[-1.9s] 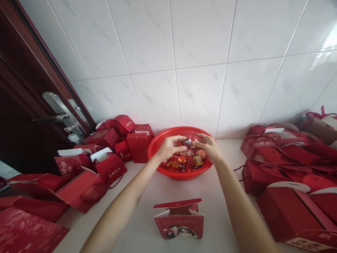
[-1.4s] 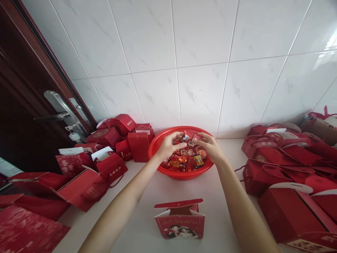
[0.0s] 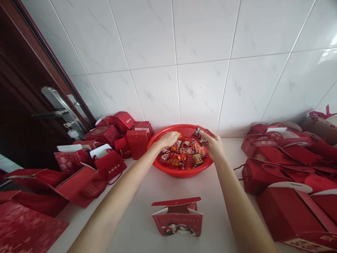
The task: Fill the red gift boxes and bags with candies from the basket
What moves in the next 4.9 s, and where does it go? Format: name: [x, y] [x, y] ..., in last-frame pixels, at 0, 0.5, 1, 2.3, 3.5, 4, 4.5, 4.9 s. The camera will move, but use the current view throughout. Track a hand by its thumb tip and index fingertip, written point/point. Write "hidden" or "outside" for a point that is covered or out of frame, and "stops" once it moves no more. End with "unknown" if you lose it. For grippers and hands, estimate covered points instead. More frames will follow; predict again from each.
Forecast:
handful of wrapped candies: [201, 134] [201, 134] [201, 135] [201, 135] [195, 139] [196, 136] [193, 134] [198, 133]
left hand: [180, 136]/[178, 141] [182, 140]/[180, 141] [176, 131]/[173, 133] [181, 130]/[175, 133] [183, 129]/[181, 132] [180, 130]/[182, 125] [186, 134]/[188, 131] [178, 149]/[181, 148]
right hand: [198, 130]/[199, 131] [199, 130]/[200, 130] [200, 130]/[201, 131] [200, 130]/[202, 132] [190, 136]/[192, 137] [193, 133]/[194, 136] [195, 132]/[194, 133] [201, 128]/[202, 131]

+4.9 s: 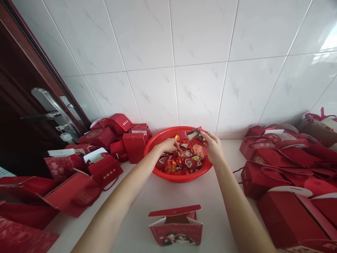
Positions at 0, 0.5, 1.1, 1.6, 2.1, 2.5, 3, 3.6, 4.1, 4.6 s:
handful of wrapped candies: [196, 136] [197, 136] [197, 136] [197, 139] [201, 137] [201, 138] [200, 138] [199, 138] [199, 138] [190, 140]
left hand: [176, 152]/[179, 151] [180, 156]/[181, 154] [182, 147]/[179, 144] [198, 137]/[196, 136] [191, 159]/[192, 160] [187, 170]/[192, 170] [177, 156]/[181, 153] [180, 155]/[180, 152] [185, 145]/[187, 140] [181, 150]/[179, 141]
right hand: [200, 132]/[200, 134] [200, 131]/[200, 133] [200, 131]/[199, 133] [198, 130]/[197, 135] [199, 131]/[201, 135] [198, 132]/[200, 136] [196, 132]/[199, 135] [196, 133]/[199, 135] [196, 132]/[197, 134] [186, 138]/[188, 139]

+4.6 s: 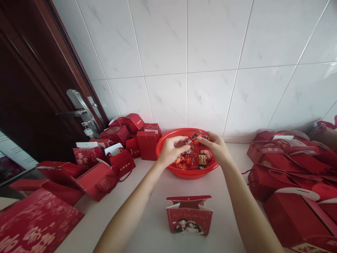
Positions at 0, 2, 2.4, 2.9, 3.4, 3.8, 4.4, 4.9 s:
red gift bag with wedding couple picture: [190, 217] hidden [193, 191] [191, 197] [191, 198] [194, 195] stops
handful of wrapped candies: [201, 139] [200, 161] [208, 154] [200, 163] [203, 160] [205, 157] [204, 156] [208, 152]
right hand: [197, 137]/[198, 138] [195, 169]/[199, 165] [202, 158]/[212, 160] [195, 173]/[202, 172] [200, 169]/[203, 168] [202, 165]/[214, 162] [200, 163]/[213, 160] [201, 156]/[207, 157]

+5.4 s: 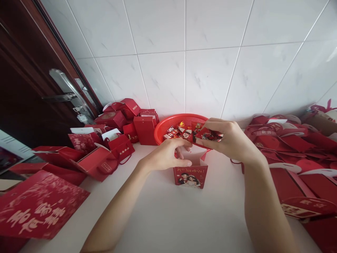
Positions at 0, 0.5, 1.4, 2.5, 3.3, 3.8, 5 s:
handful of wrapped candies: [206, 136] [203, 133] [198, 141] hidden [194, 133] [193, 141] [198, 144]
left hand: [192, 164]/[193, 150] [192, 162]/[192, 139] [194, 167]/[191, 135] [192, 161]/[190, 144] [186, 140]/[183, 135] [189, 161]/[189, 152] [187, 166]/[190, 147]
right hand: [200, 138]/[213, 143] [201, 133]/[203, 134] [195, 150]/[198, 151] unknown

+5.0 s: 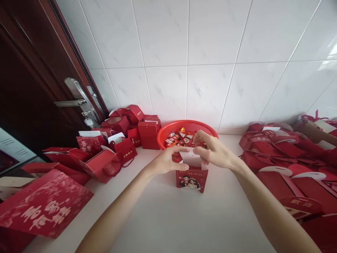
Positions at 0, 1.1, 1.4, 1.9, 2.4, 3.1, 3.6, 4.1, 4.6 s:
handful of wrapped candies: [199, 147] [193, 169] [192, 170] hidden hidden hidden hidden hidden hidden
left hand: [189, 168]/[192, 151] [190, 180]/[197, 158] [191, 179]/[197, 155] [191, 160]/[194, 154] [186, 154]/[187, 143] [183, 152]/[185, 150] [182, 156]/[183, 154] [183, 154]/[182, 156] [184, 154]/[182, 157]
right hand: [195, 149]/[197, 147] [194, 165]/[188, 172] [193, 165]/[189, 173] [205, 149]/[207, 151] [203, 157]/[204, 156] [197, 151]/[199, 153] [195, 156]/[197, 158] stops

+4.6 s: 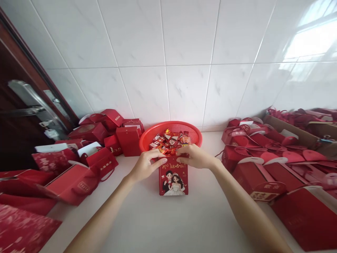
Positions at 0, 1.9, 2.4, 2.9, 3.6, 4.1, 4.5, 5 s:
red gift box with cord handle and gold emblem: [73, 184] [73, 184] [73, 184] [73, 184] [77, 186] [83, 194] [163, 192] [163, 188]
left hand: [168, 158]/[167, 161] [196, 203]/[199, 206] [196, 205]/[198, 207] [162, 182]/[169, 174] [73, 172]/[77, 172] [94, 180]/[100, 176] [164, 175]/[167, 178] [172, 168]/[176, 177]

